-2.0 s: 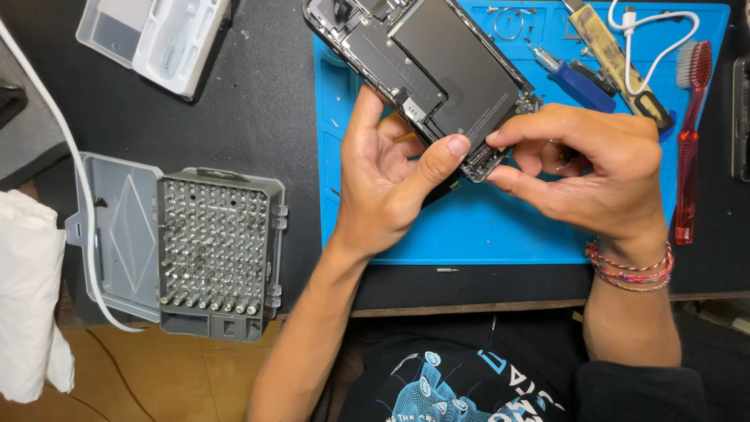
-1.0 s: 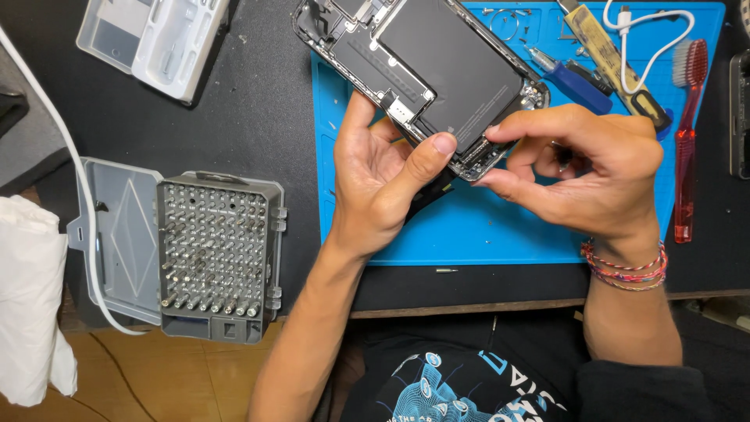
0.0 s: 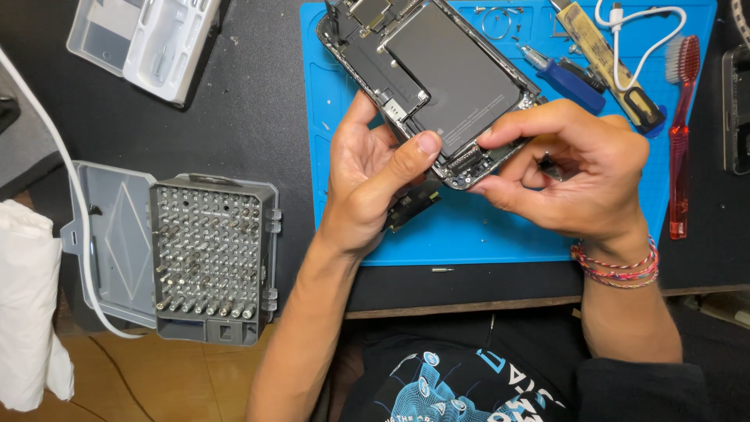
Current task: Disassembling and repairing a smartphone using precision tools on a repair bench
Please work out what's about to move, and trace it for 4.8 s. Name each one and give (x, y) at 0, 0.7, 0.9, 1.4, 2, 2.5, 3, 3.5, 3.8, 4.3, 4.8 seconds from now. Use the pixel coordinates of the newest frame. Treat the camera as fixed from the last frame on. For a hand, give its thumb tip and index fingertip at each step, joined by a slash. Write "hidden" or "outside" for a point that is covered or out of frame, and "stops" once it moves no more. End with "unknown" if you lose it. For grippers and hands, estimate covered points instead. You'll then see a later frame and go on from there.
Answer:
opened smartphone chassis: (429, 74) (426, 76) (424, 75) (424, 75) (420, 68) (413, 63) (403, 55) (401, 54) stops
left hand: (433, 140)/(422, 89) (430, 139)/(421, 92) (427, 139)/(419, 91) (430, 140)/(418, 94) (428, 144)/(412, 82) (431, 145)/(408, 77) (437, 146)/(404, 83) (438, 146)/(404, 89) stops
right hand: (466, 179)/(490, 135) (468, 180)/(484, 132) (465, 180)/(484, 130) (465, 179)/(485, 137) (461, 183)/(497, 125) (458, 186)/(510, 119) (446, 178)/(495, 128) (451, 178)/(511, 136) (448, 173)/(507, 121) (452, 170)/(494, 128) (456, 167)/(502, 175)

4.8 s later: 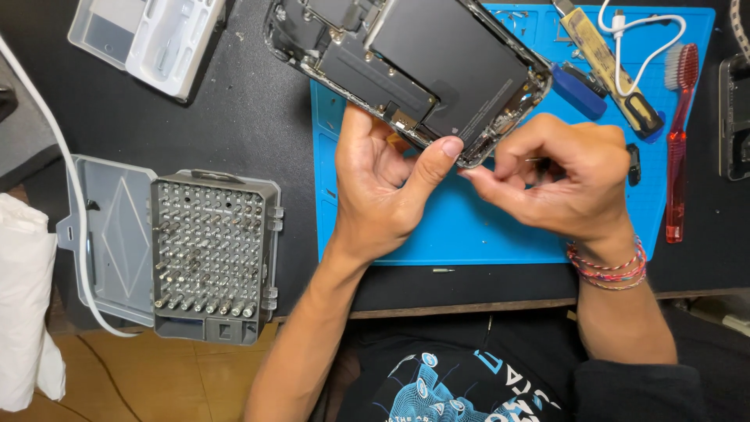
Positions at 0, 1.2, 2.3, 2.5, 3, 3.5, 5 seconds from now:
opened smartphone chassis: (408, 56) (403, 58) (375, 57) (374, 59) (377, 59) (385, 59) (376, 56)
thin black metal tweezers: (544, 164) (541, 158) (539, 161) (538, 162) (542, 160) (543, 153) (530, 157)
left hand: (454, 146)/(413, 88) (451, 146)/(414, 95) (433, 132)/(388, 82) (434, 132)/(391, 92) (437, 136)/(392, 91) (443, 141)/(398, 92) (440, 134)/(394, 89)
right hand: (463, 167)/(509, 176) (448, 172)/(500, 134) (459, 149)/(478, 104) (455, 148)/(476, 107) (455, 153)/(488, 109) (479, 129)/(490, 115) (449, 159)/(478, 115)

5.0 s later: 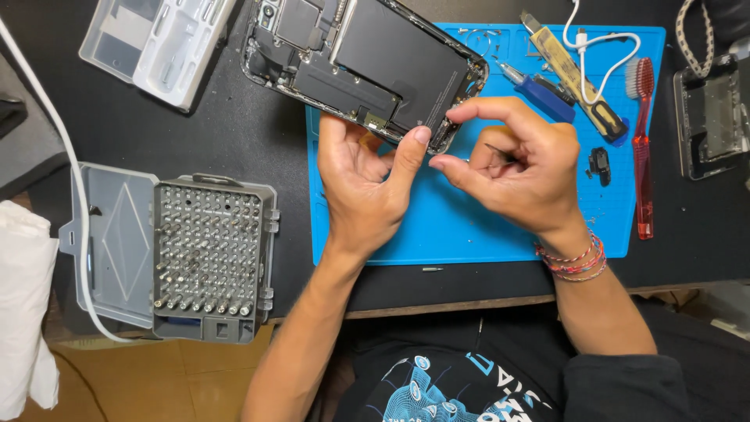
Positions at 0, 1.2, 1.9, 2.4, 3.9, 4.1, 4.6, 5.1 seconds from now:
opened smartphone chassis: (364, 66) (382, 72) (376, 73) (388, 75) (396, 81) (391, 79) (372, 76) (360, 74)
thin black metal tweezers: (504, 154) (506, 150) (506, 156) (545, 96) (488, 147) (488, 147) (473, 158) (480, 153)
left hand: (422, 134)/(381, 94) (435, 146)/(394, 107) (423, 137)/(385, 93) (412, 133)/(387, 95) (395, 136)/(390, 97) (396, 135)/(384, 97) (391, 134)/(367, 92) (409, 135)/(368, 94)
right hand: (432, 158)/(457, 118) (436, 165)/(473, 138) (425, 172)/(466, 129) (490, 151)/(528, 93) (488, 155)/(483, 137) (489, 161)/(483, 134) (468, 162)/(475, 145) (457, 142)/(465, 144)

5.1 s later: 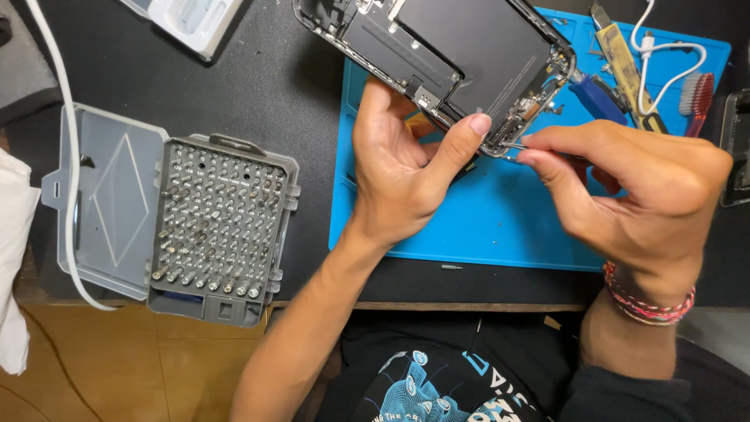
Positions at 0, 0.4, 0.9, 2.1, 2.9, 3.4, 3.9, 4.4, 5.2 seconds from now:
opened smartphone chassis: (437, 45) (455, 52) (460, 55) (439, 50) (445, 54) (462, 57) (446, 51) stops
thin black metal tweezers: (551, 154) (549, 156) (578, 163) (567, 159) (563, 170) (570, 175) (565, 175) (580, 180) (577, 183)
left hand: (482, 123)/(439, 70) (494, 135)/(454, 85) (493, 131)/(455, 76) (489, 127)/(445, 76) (495, 133)/(455, 89) (501, 141)/(467, 101) (495, 133)/(452, 91) (489, 126)/(450, 73) (496, 133)/(455, 80)
right hand: (525, 138)/(534, 142) (534, 148)/(540, 150) (538, 162)/(565, 168) (531, 148)/(553, 161) (526, 158)/(550, 166) (524, 167)/(547, 173) (523, 162)/(536, 172) (534, 169)/(548, 183) (528, 163)/(538, 175)

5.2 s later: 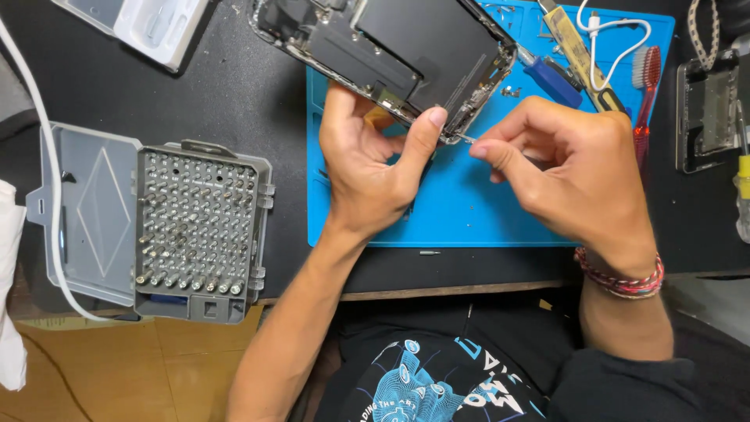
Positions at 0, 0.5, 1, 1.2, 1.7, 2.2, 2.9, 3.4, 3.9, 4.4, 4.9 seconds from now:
opened smartphone chassis: (386, 42) (374, 42) (414, 65) (405, 61) (360, 46) (441, 70) (366, 44) (385, 49) (402, 51) (375, 53) (380, 53)
thin black metal tweezers: (521, 156) (523, 151) (502, 146) (507, 147) (511, 139) (508, 148) (514, 141) (527, 150) (530, 156) (525, 147) (472, 142)
left hand: (438, 114)/(395, 68) (429, 107)/(383, 66) (454, 133)/(430, 124) (449, 128)/(424, 115) (424, 105)/(374, 61) (450, 138)/(439, 132) (420, 103)/(369, 63) (420, 106)/(381, 57) (420, 108)/(394, 61) (423, 106)/(382, 62) (443, 124)/(395, 83)
right hand: (476, 142)/(486, 152) (482, 142)/(492, 152) (478, 140)/(505, 154) (467, 138)/(489, 147) (467, 134)/(482, 148) (469, 133)/(482, 146) (467, 135)/(480, 148) (479, 146)/(488, 159) (482, 148)/(490, 167) (476, 135)/(492, 148) (472, 136)/(526, 167)

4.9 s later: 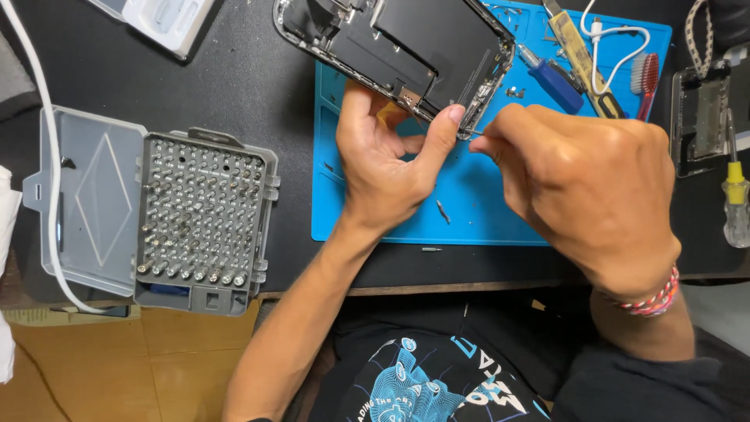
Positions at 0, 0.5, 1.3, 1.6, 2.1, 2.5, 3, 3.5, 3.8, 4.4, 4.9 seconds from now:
opened smartphone chassis: (396, 42) (397, 37) (395, 39) (399, 39) (397, 37) (382, 42) (335, 54) (365, 49) (372, 46) (372, 49) (365, 57)
thin black metal tweezers: (480, 135) (534, 128) (479, 127) (539, 122) (544, 119) (531, 128) (496, 122) (464, 117) (518, 116) (490, 116) hidden
left hand: (455, 114)/(408, 73) (447, 102)/(403, 63) (447, 107)/(404, 66) (447, 101)/(406, 62) (438, 95)/(399, 52) (438, 98)/(391, 58) (411, 92)/(402, 93) (432, 104)/(395, 79) (434, 100)/(411, 77) (432, 96)/(414, 79) (434, 105)/(401, 86)
right hand: (481, 129)/(533, 160) (480, 132)/(492, 141) (478, 129)/(515, 132) (480, 127)/(491, 140) (487, 116)/(494, 129) (476, 126)/(495, 132) (489, 95)/(492, 148) (484, 92)/(497, 125) (469, 122)/(491, 121) (472, 120)/(497, 119) (484, 92)/(528, 155)

